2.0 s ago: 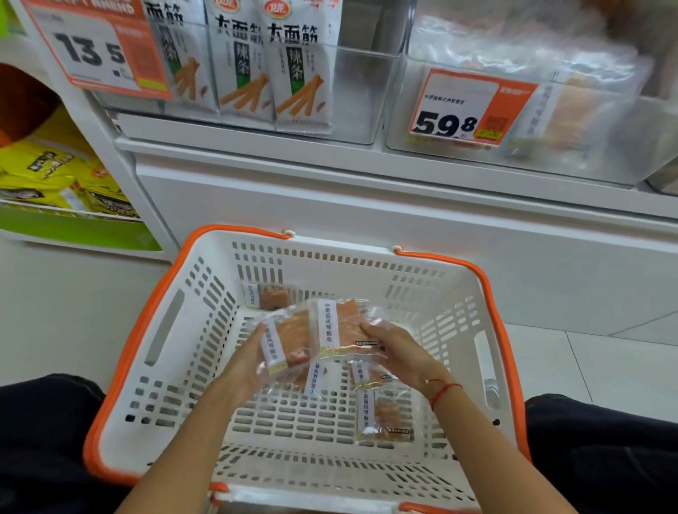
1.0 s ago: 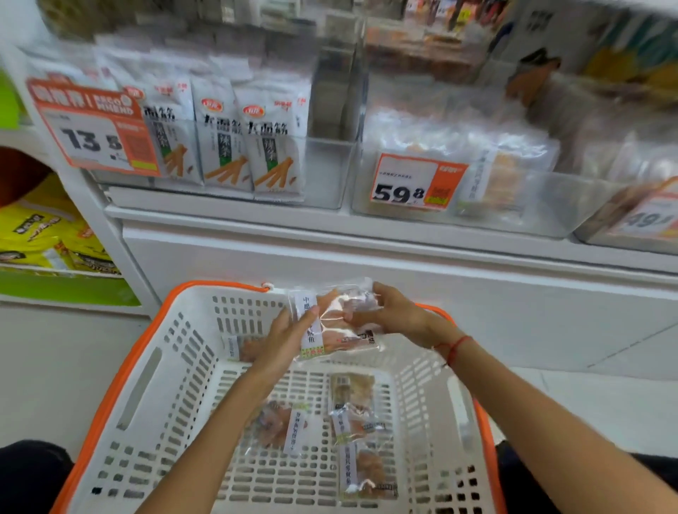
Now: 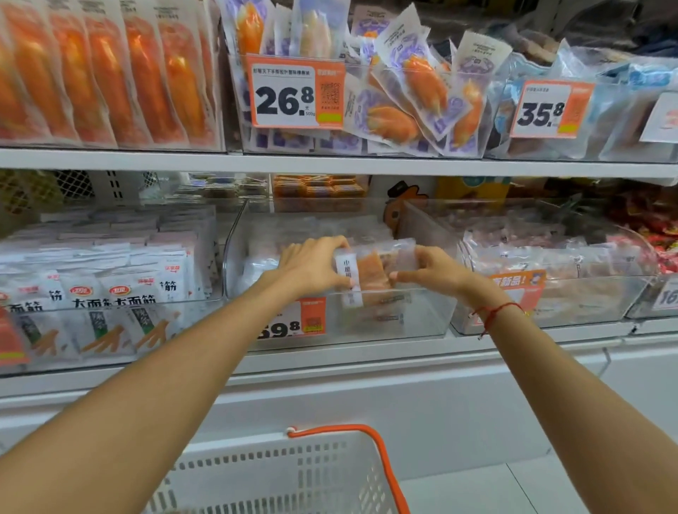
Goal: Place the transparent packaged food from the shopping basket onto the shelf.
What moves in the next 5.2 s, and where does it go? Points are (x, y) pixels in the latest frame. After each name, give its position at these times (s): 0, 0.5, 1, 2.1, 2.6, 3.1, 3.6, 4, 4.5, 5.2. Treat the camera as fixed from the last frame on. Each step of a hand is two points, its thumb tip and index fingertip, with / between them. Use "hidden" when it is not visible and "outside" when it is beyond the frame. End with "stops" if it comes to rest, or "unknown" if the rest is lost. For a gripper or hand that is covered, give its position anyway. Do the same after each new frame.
clear squid snack packets, stacked: (374, 272) (375, 298) (374, 297) (372, 305) stops
clear squid snack packet: outside outside outside outside outside outside outside outside outside (271, 414)
left hand: (357, 280)/(348, 249) (355, 274)/(358, 268) (353, 279)/(352, 269) outside outside outside outside outside outside (258, 420)/(258, 384)
right hand: (391, 277)/(390, 269) (398, 271)/(379, 270) (388, 278)/(377, 259) outside outside outside outside outside outside (285, 391)/(280, 363)

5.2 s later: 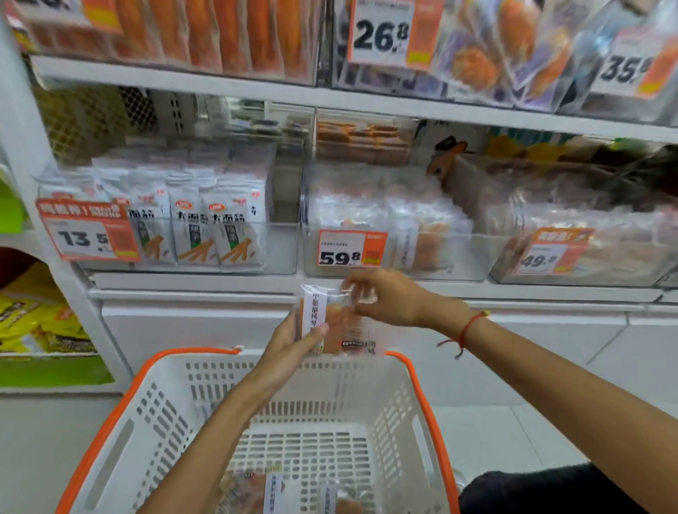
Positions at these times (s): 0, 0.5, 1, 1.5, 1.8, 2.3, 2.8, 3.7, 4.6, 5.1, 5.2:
clear squid snack packet: (338, 322) (384, 182) (365, 184) (376, 182) (429, 163) (372, 181) (369, 189) (363, 199) (351, 210) (349, 224) (349, 222)
left hand: (328, 325)/(327, 298) (368, 194)/(371, 172) (356, 188)/(331, 161) (352, 178)/(348, 164) (337, 210)/(333, 199) (328, 209)/(305, 192) (322, 207)/(335, 196) (341, 205)/(339, 192) (346, 191)/(342, 180) (341, 213)/(335, 201) (339, 213)/(337, 201)
right hand: (349, 306)/(343, 285) (397, 202)/(394, 200) (379, 193)/(378, 190) (384, 197)/(380, 184) (438, 172)/(436, 158) (383, 189)/(378, 193) (383, 192)/(377, 191) (371, 210)/(376, 213) (367, 199)/(356, 185) (359, 217)/(350, 206) (362, 218)/(351, 207)

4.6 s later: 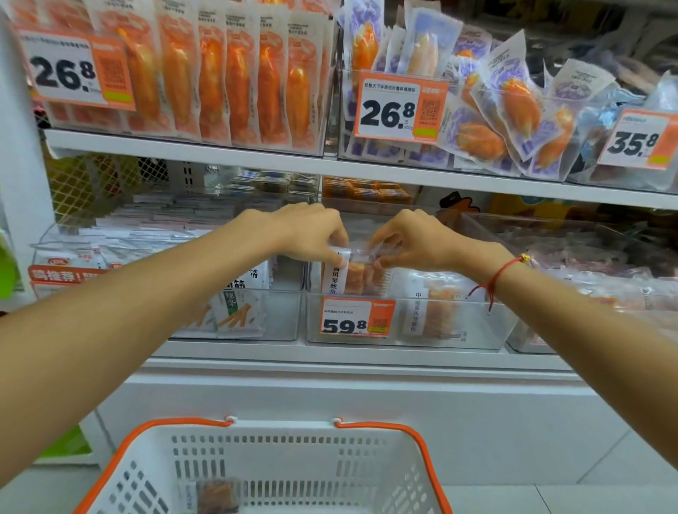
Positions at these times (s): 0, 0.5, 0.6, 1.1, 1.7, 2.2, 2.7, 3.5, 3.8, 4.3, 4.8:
clear squid snack packet: (356, 274) (353, 288) stops
clear squid snack packet: hidden hidden hidden hidden hidden hidden outside outside outside outside (252, 513)
clear squid snack packet: hidden hidden hidden hidden hidden hidden outside outside outside outside (334, 449)
left hand: (352, 259)/(347, 245) (346, 279)/(340, 265) (344, 280)/(341, 266) (332, 289)/(331, 280) (334, 278)/(338, 273) (325, 275)/(335, 278) (291, 370)/(295, 370) outside outside outside outside/(266, 499)
right hand: (373, 266)/(362, 250) (365, 284)/(355, 271) (368, 285)/(357, 272) (367, 293)/(355, 282) (371, 282)/(357, 277) (376, 285)/(362, 281) (339, 380)/(332, 379) outside outside (315, 506)/outside (351, 419)/(322, 429)

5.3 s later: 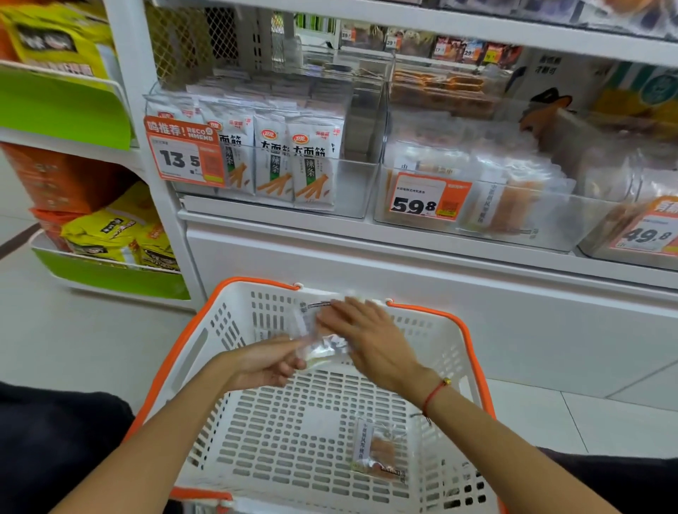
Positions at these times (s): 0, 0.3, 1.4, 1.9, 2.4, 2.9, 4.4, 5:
clear squid snack packet: (328, 326) (322, 325) (372, 356) (412, 277) (571, 124) (540, 165) (511, 199) (508, 207)
left hand: (318, 333)/(320, 342) (306, 314)/(317, 340) (322, 321)/(340, 335) (402, 278)/(413, 260) (553, 130)/(551, 122) (501, 168)/(492, 154) (500, 181)/(497, 170) (415, 245)/(418, 249)
right hand: (346, 339)/(323, 308) (343, 339)/(327, 311) (365, 349)/(355, 327) (420, 292)/(408, 231) (580, 164)/(565, 166) (552, 188)/(574, 196) (545, 185)/(534, 174) (474, 276)/(456, 275)

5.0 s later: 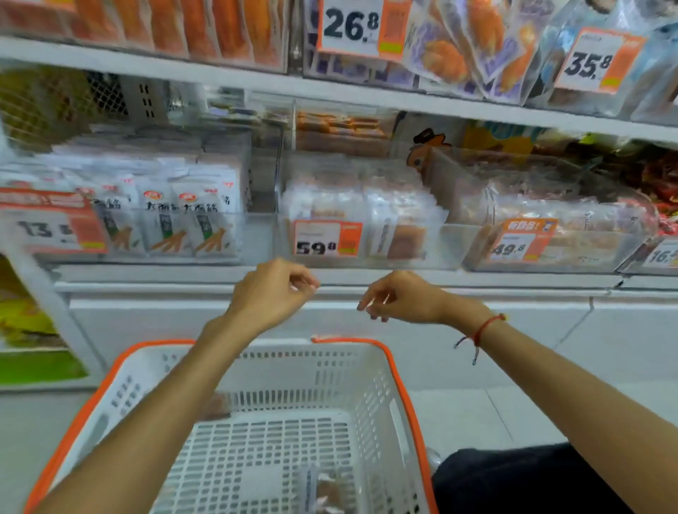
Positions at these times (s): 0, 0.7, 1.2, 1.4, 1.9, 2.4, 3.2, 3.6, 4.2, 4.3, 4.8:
clear squid snack packet: (323, 492) (321, 492) (295, 458) (260, 414) (260, 411) (272, 401) (308, 365) (326, 299) (432, 179) (427, 180) (422, 201)
clear squid snack packet: (216, 406) (216, 406) (216, 406) (216, 406) (212, 411) (235, 413) (270, 365) hidden hidden hidden hidden
left hand: (317, 289)/(320, 294) (289, 503)/(281, 483) (278, 455)/(278, 450) (239, 420)/(239, 418) (200, 408)/(177, 405) (211, 417)/(207, 418) (257, 362)/(267, 362) (302, 281)/(307, 284) (402, 199)/(404, 181) (401, 197)/(402, 180) (400, 200)/(387, 201)
right hand: (378, 309)/(362, 310) (317, 490)/(319, 457) (299, 439)/(301, 430) (269, 411)/(273, 406) (274, 408)/(272, 400) (287, 398)/(285, 392) (322, 366)/(320, 361) (340, 292)/(364, 271) (443, 187)/(438, 182) (437, 188)/(434, 180) (431, 211)/(432, 210)

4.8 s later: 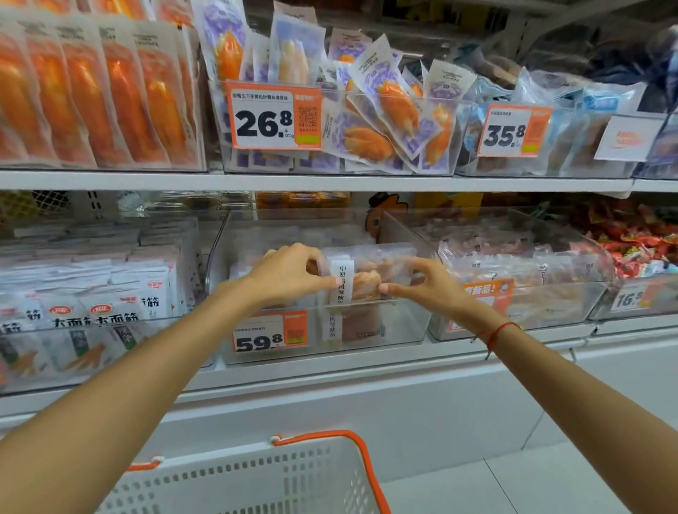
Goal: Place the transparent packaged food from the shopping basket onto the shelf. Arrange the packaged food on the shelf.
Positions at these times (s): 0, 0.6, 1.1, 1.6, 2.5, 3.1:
clear squid snack packet: (367, 279) (363, 280) (359, 295) (359, 313) (354, 316) (353, 317)
left hand: (342, 281)/(328, 283) (344, 274)/(348, 253) (352, 283)/(350, 263) (344, 302)/(346, 289) (336, 301)/(344, 295) (285, 275)/(286, 259)
right hand: (378, 287)/(381, 284) (374, 276)/(362, 234) (374, 283)/(368, 272) (370, 299)/(360, 290) (369, 295)/(362, 289) (335, 272)/(332, 253)

